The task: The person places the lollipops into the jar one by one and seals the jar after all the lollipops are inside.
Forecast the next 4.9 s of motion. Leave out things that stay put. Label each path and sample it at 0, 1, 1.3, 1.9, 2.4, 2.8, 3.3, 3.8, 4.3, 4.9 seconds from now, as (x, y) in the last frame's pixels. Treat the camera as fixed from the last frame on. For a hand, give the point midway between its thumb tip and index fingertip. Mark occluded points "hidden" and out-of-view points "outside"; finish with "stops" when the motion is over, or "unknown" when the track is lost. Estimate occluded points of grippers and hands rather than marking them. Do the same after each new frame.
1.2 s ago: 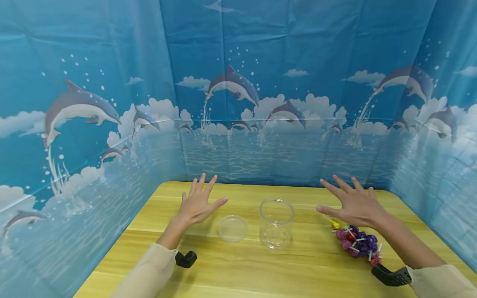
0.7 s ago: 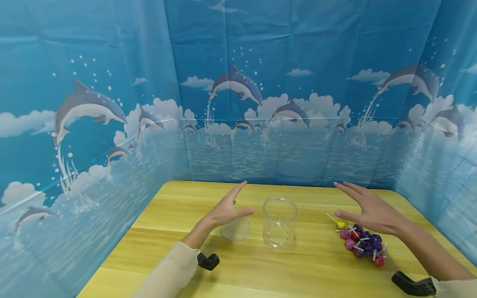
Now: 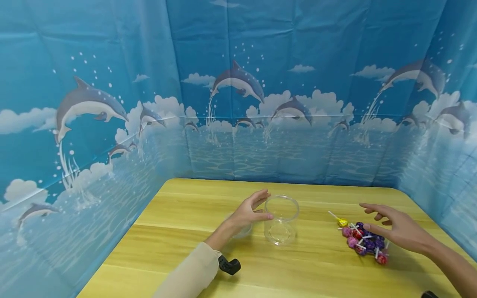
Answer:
pink lollipop: (382, 259) (382, 259) (382, 259) (382, 259) (380, 259) (381, 259) (380, 246) (369, 232) (351, 216) (313, 198)
right hand: (368, 214) (387, 237) (387, 243) (388, 246) (390, 256) (392, 258) (395, 249) (382, 231) (364, 216) (328, 199)

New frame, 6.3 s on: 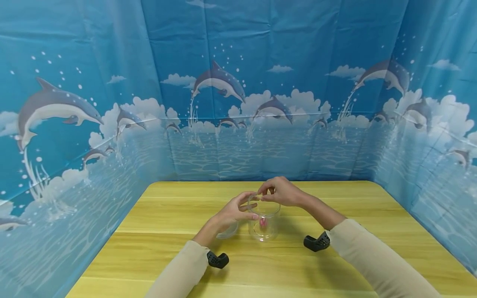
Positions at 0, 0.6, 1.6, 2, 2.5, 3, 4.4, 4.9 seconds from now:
right hand: (266, 197) (272, 197) (299, 198) (313, 204) (329, 211) (351, 225) (368, 245) (369, 238)

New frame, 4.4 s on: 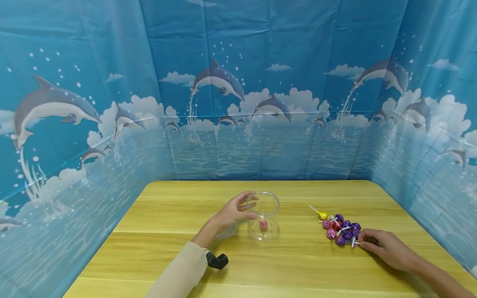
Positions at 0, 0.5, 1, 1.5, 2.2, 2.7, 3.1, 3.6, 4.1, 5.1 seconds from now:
purple lollipop: (341, 241) (344, 237) (337, 218) (320, 203) (291, 193) (266, 196) (255, 203) (253, 212) (269, 217) (269, 217)
right hand: (366, 244) (367, 237) (358, 217) (342, 203) (312, 191) (286, 192) (273, 196) (266, 201) (270, 195) (296, 197)

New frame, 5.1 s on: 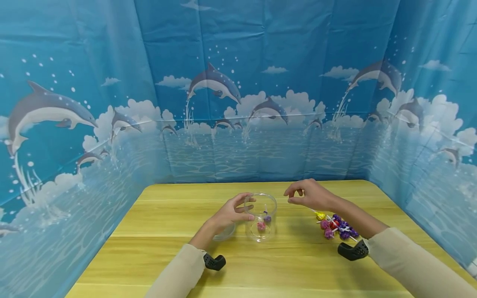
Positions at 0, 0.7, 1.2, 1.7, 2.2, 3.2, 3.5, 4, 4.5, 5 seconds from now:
purple lollipop: (354, 234) (354, 234) (354, 234) (354, 234) (353, 230) (345, 224) (339, 217) (326, 210) (311, 203) (292, 198)
right hand: (293, 198) (313, 205) (332, 212) (354, 225) (349, 227) (358, 213) (355, 209) (343, 203) (329, 197) (311, 193)

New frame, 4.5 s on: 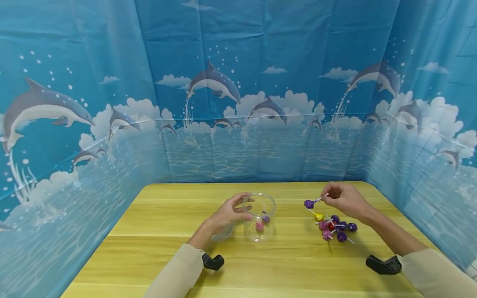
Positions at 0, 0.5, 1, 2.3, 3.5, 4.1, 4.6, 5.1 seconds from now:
purple lollipop: (310, 204) (291, 199) (266, 197) (256, 220) stops
right hand: (328, 198) (309, 193) (284, 190) (261, 196) (280, 197) (302, 201) (320, 207) (337, 215)

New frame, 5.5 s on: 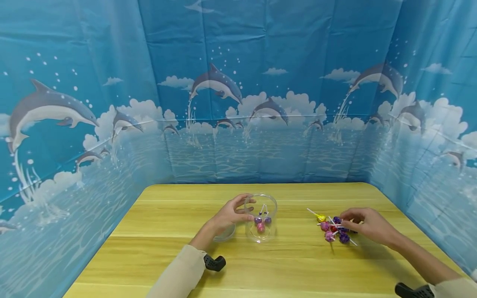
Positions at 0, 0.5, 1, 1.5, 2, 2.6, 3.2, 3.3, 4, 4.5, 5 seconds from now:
purple lollipop: hidden hidden hidden (350, 222) (337, 211) (315, 203) (291, 198) (287, 196) (260, 201) (252, 207) (250, 227)
right hand: (346, 221) (349, 228) (348, 226) (359, 211) (352, 200) (332, 192) (307, 187) (303, 185) (274, 189) (263, 196) (263, 193)

